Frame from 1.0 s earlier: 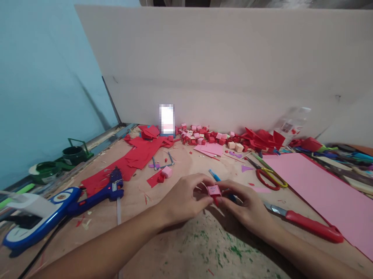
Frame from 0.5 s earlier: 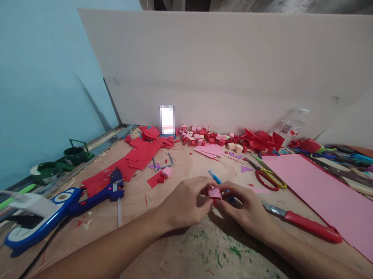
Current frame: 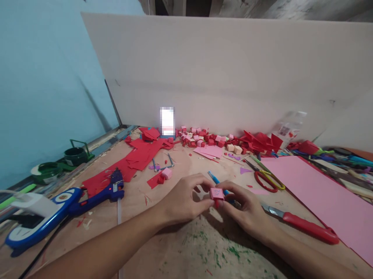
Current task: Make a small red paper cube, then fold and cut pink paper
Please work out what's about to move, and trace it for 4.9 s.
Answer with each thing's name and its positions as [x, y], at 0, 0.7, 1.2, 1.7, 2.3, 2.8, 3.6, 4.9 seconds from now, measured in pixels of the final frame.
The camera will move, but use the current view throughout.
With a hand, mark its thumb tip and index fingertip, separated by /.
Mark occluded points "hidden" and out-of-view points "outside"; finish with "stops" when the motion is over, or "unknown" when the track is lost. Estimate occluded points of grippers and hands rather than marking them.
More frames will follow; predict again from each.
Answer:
small pink and red paper cube: [217, 195] [219, 198] [218, 157] hidden hidden hidden hidden hidden
left hand: [212, 203]/[218, 196] [217, 210]/[220, 200] [198, 168]/[199, 174] [201, 192]/[197, 198] [200, 197]/[194, 199] [199, 198]/[191, 200] [202, 198]/[194, 201] [201, 203]/[194, 203]
right hand: [217, 199]/[214, 196] [216, 200]/[214, 199] [219, 166]/[220, 166] [238, 158]/[235, 157] [248, 136]/[250, 135] [204, 154]/[205, 151] [213, 156]/[214, 152] [211, 156]/[211, 151]

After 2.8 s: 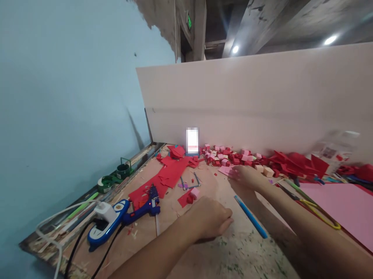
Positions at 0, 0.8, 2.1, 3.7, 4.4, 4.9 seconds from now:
large pink paper sheet: [344, 205] [344, 205] [344, 205] outside [241, 193] [274, 220]
left hand: [230, 222]/[222, 223] [234, 224]/[226, 226] [233, 229]/[225, 227] [240, 213]/[241, 208] [227, 200]/[230, 203] [272, 269]/[268, 239]
right hand: [230, 174]/[231, 170] [240, 176]/[241, 172] [238, 176]/[238, 170] outside/[360, 215] [275, 231]/[283, 252] unknown

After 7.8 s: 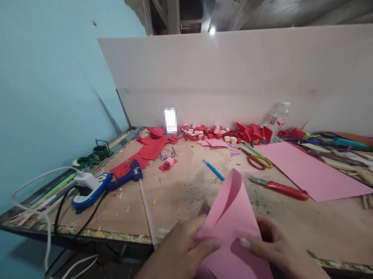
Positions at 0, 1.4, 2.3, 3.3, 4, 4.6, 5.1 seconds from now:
large pink paper sheet: [232, 231] [226, 232] [232, 246] [228, 247] [235, 252] [240, 254] [240, 248]
left hand: [220, 241]/[227, 221] [201, 220]/[207, 224] [210, 237]/[214, 221] [214, 233]/[215, 237] [213, 247]/[218, 238] [215, 248]/[214, 250] [217, 252]/[216, 247]
right hand: [238, 239]/[226, 231] [247, 250]/[227, 229] [232, 219]/[223, 218] [228, 226]/[223, 218] [243, 221]/[234, 220] [252, 217]/[245, 218] [255, 206]/[251, 206]

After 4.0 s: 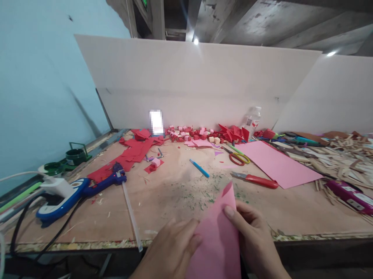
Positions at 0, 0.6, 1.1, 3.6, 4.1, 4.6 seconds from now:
large pink paper sheet: [218, 240] [222, 242] [223, 236] hidden [220, 207] [209, 230]
left hand: [197, 239]/[203, 231] [200, 240]/[200, 245] [203, 245]/[202, 241] unknown
right hand: [224, 209]/[216, 211] [231, 204]/[226, 207] [233, 193]/[231, 196] unknown

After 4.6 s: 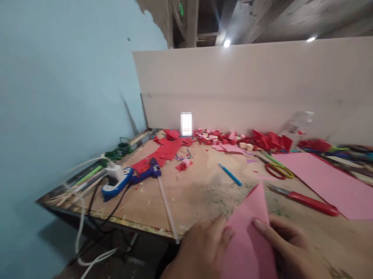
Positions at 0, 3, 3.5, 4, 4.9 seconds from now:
large pink paper sheet: [249, 240] outside outside [268, 278] [265, 269]
right hand: [253, 220]/[244, 222] [300, 215]/[280, 215] [285, 235]/[270, 240] [274, 231]/[257, 233] [259, 236]/[252, 245]

